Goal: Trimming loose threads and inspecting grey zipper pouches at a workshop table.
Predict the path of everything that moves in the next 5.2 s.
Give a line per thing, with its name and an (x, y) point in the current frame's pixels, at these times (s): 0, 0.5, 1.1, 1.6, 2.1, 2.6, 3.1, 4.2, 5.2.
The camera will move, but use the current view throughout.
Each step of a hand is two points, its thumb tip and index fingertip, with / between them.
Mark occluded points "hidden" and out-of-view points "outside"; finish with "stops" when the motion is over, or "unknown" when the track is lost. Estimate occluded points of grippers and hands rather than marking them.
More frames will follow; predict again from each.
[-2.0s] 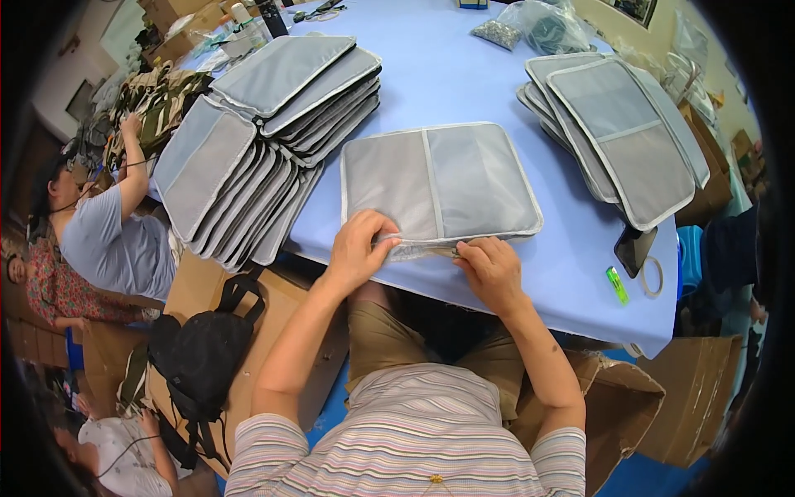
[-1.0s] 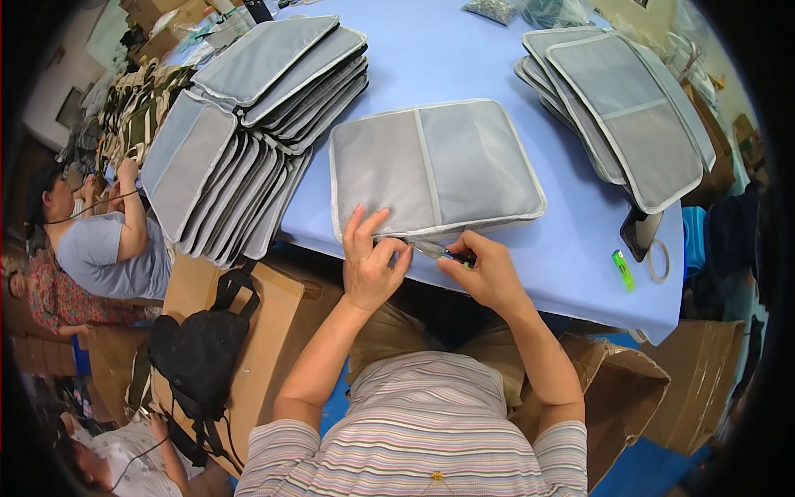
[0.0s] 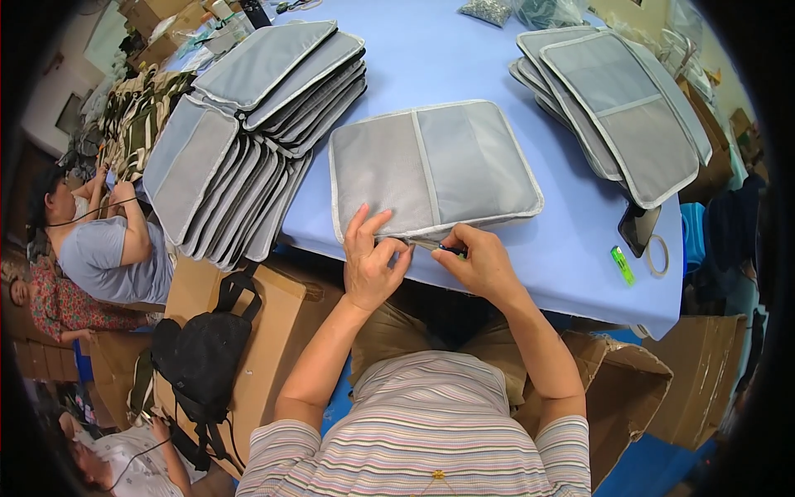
thread snips: (440, 247) (435, 251) (426, 245) (435, 255) (419, 248) (417, 252) (431, 263) (481, 264) (459, 250)
left hand: (407, 249)/(400, 252) (380, 240)/(378, 231) (380, 234)/(377, 230) (387, 235)/(379, 228) (389, 233)/(379, 231) (390, 234)/(380, 231) (389, 232)/(379, 231) (416, 239)/(410, 242) (420, 251)/(416, 253)
right hand: (438, 253)/(454, 247) (444, 262)/(452, 248) (437, 256)/(445, 244) (444, 265)/(449, 252) (430, 260)/(435, 246) (427, 263)/(430, 249) (441, 275)/(441, 256) (481, 277)/(490, 259) (453, 254)/(470, 248)

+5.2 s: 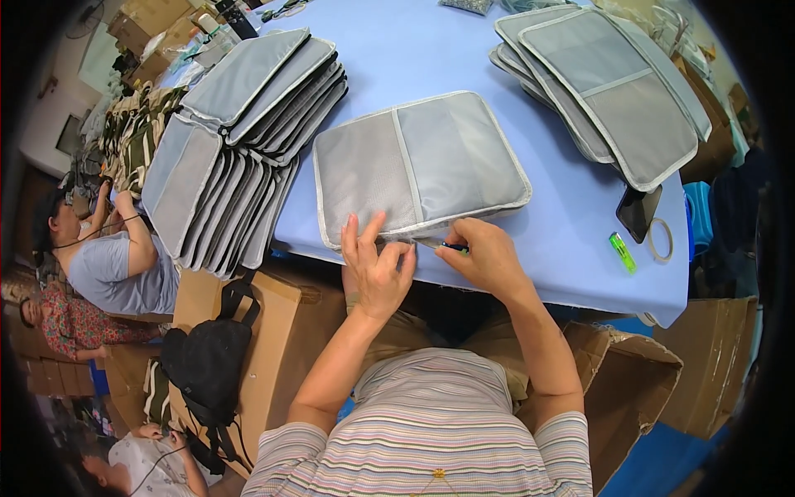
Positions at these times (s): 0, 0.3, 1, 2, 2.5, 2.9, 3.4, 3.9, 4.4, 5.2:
grey pouch with two-tone mesh pockets: (419, 168) (418, 168) (424, 165) (414, 144) (416, 131) (472, 187) (463, 188) (459, 190) (448, 168) (450, 162)
thread snips: (447, 246) (477, 241) (566, 217) (564, 211) (576, 215) (580, 213) (589, 213) (592, 217) (580, 206) (562, 186)
left hand: (409, 250)/(404, 252) (413, 241)/(408, 238) (453, 232)/(458, 217) (377, 212)/(377, 209) (314, 167)/(311, 164) (387, 200)/(387, 191) (355, 187)/(389, 191) (360, 192)/(399, 196) (391, 204)/(404, 191) (411, 216)/(410, 195)
right hand: (441, 250)/(458, 243) (473, 250)/(487, 243) (557, 227)/(564, 222) (557, 224)/(563, 220) (569, 228)/(571, 223) (574, 222)/(576, 216) (585, 225)/(584, 216) (590, 224)/(587, 217) (580, 216)/(571, 202) (546, 193)/(533, 200)

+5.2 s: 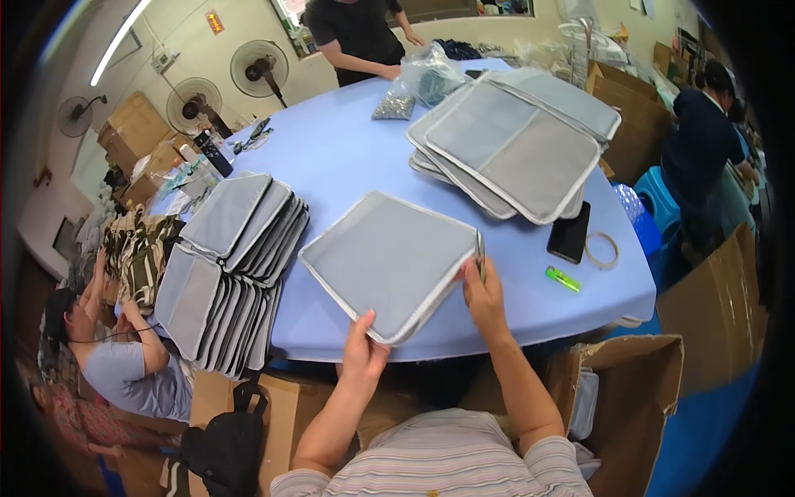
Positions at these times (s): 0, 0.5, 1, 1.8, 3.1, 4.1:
grey pouch with two-tone mesh pockets: (390, 263) (348, 230) (344, 345) (330, 336) (458, 154) (516, 125)
thread snips: (481, 252) (475, 255) (422, 251) (420, 221) (649, 198) (538, 157)
left hand: (372, 311)/(371, 296) (400, 332)/(378, 307) (392, 339)/(397, 312) (374, 272)/(406, 262) (319, 258)/(338, 262) (454, 147)/(443, 144)
right hand: (468, 263)/(461, 272) (466, 247)/(457, 250) (410, 260)/(408, 265) (411, 229)/(410, 237) (639, 176)/(623, 165) (535, 158)/(529, 147)

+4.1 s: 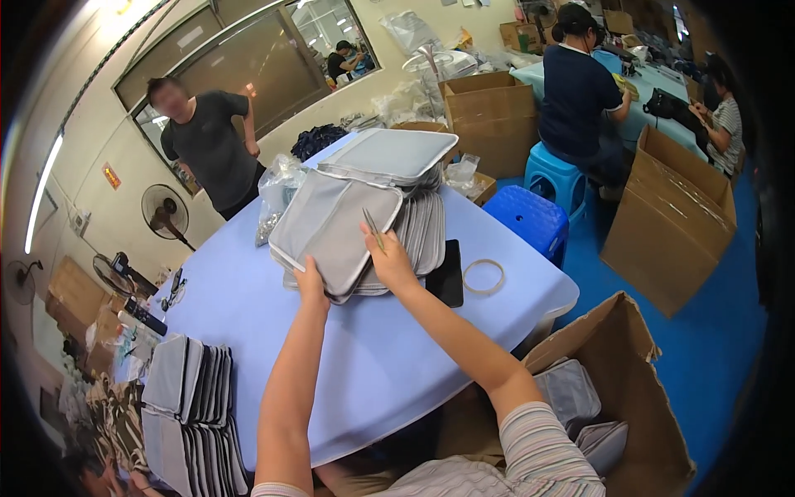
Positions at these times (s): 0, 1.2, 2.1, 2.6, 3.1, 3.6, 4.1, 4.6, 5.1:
thread snips: (374, 231) (522, 265) (512, 280) stops
grey pouch with white trim: hidden hidden (600, 448) (600, 448) (600, 448) (600, 448) (600, 448) (605, 451) (593, 480)
pink pouch: hidden hidden hidden (588, 486) (588, 486) (588, 486) (588, 486) (588, 486) outside
left hand: (309, 255)/(304, 254) (413, 362)/(402, 339) (528, 336)/(542, 312) (511, 332)/(532, 303) (506, 330)/(526, 298) unknown
right hand: (369, 235)/(365, 225) (523, 281)/(528, 258) (565, 339)/(566, 329) (534, 426)/(530, 425) (539, 427)/(537, 426) (540, 448)/(537, 452) (547, 448)/(549, 450) (568, 453)/(571, 454) outside

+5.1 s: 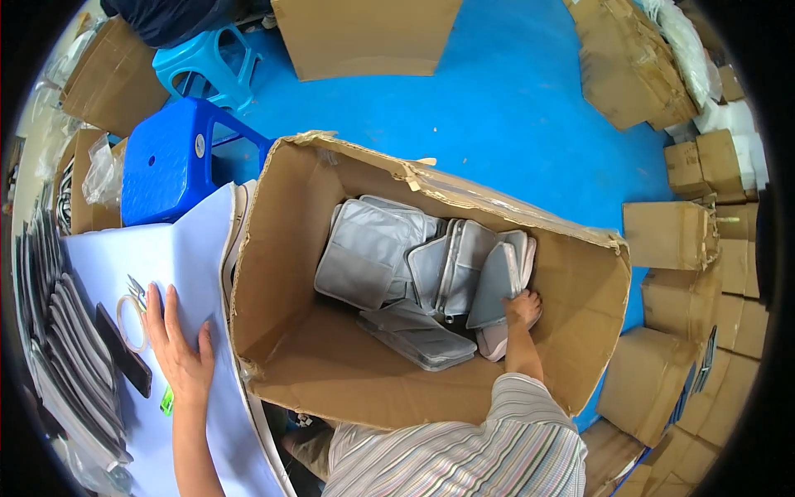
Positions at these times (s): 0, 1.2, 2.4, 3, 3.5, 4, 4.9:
grey pouch with white trim: (491, 281) (523, 285) outside (197, 474) (202, 482) (202, 482) (183, 470)
pink pouch: (497, 333) (580, 405) outside outside (299, 319) (513, 267) hidden
left hand: (195, 328)/(169, 288) (196, 327)/(154, 312) outside outside outside outside outside/(194, 492)
right hand: (503, 301)/(528, 289) (593, 328)/(612, 283) (211, 463)/(198, 431) (187, 448)/(170, 413) (420, 244)/(391, 225) (525, 225)/(527, 204) (216, 467)/(180, 445)

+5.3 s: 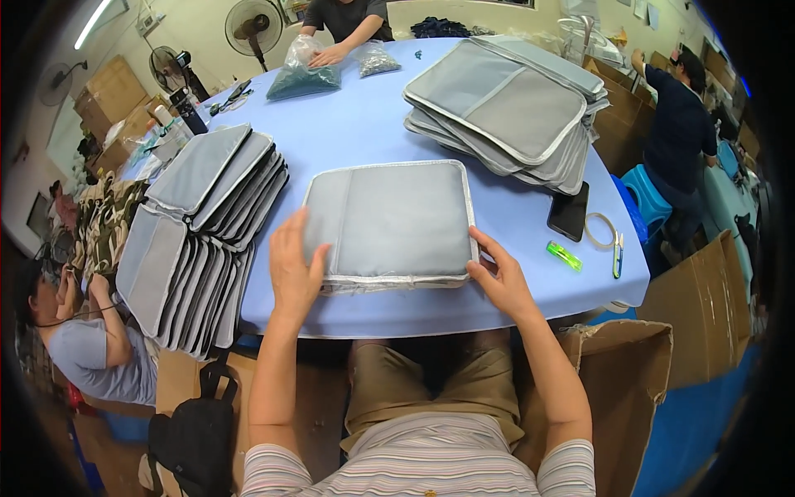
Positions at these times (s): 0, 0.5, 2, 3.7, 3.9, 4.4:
thread snips: (617, 255) (617, 255) (426, 286) (448, 277) (458, 283) (438, 302)
left hand: (325, 246)/(303, 213) (383, 286)/(381, 281) (380, 267)/(382, 248) (377, 316)/(377, 314) (398, 305)/(388, 307) (384, 310)/(380, 318)
right hand: (470, 266)/(474, 230) (582, 254)/(588, 240) (439, 298)/(451, 281) (448, 293)/(457, 278) (463, 302)/(465, 290) (444, 315)/(456, 297)

